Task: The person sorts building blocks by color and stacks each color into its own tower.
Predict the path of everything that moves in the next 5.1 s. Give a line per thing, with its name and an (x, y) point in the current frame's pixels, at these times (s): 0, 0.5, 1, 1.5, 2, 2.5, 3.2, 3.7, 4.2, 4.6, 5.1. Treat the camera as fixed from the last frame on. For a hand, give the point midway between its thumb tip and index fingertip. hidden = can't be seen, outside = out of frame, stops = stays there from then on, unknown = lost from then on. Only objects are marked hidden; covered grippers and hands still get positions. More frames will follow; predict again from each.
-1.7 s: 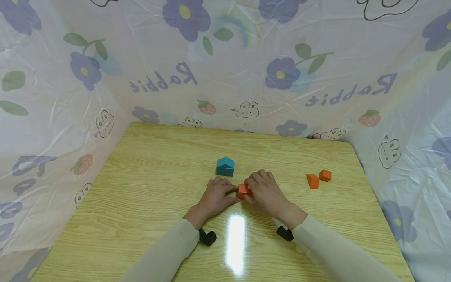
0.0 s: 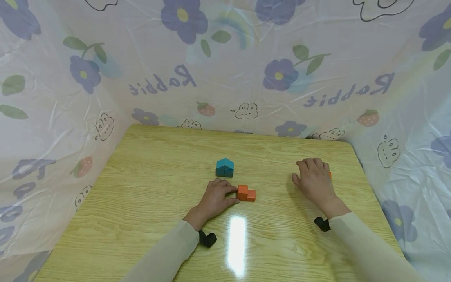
orange cube block: (330, 175) (330, 175) (324, 174) (319, 172) (313, 168) (309, 166) (283, 172) (260, 187) (252, 192) stops
right hand: (300, 169) (330, 172) (333, 179) (326, 173) (319, 169) (316, 168) (290, 175) (267, 189) (259, 193) stops

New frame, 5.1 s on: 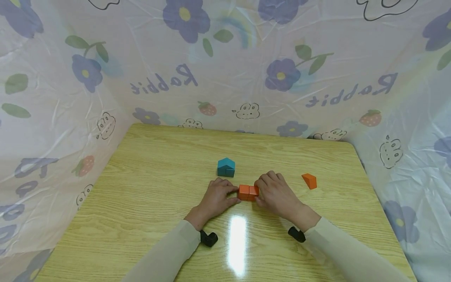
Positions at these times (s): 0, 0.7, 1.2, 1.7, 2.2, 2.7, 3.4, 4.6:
orange triangular block: (310, 181) (310, 181) (308, 179) (309, 179) (299, 177) (271, 178) (248, 187) (249, 188)
right hand: (260, 193) (273, 180) (314, 182) (320, 186) (308, 182) (279, 181) (256, 189) (262, 195)

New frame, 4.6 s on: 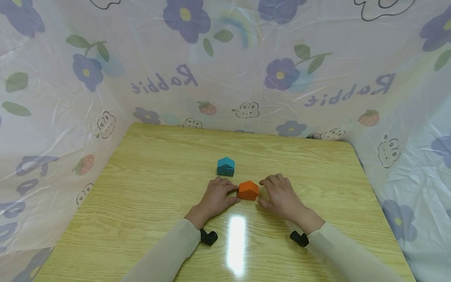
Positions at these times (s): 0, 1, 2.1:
orange cube block: (253, 193) (256, 193) (266, 175)
orange triangular block: (248, 187) (251, 186) (261, 168)
orange cube block: (243, 193) (246, 192) (256, 174)
orange rectangular block: (247, 198) (250, 197) (260, 179)
left hand: (241, 195) (244, 194) (254, 178)
right hand: (261, 194) (262, 196) (270, 178)

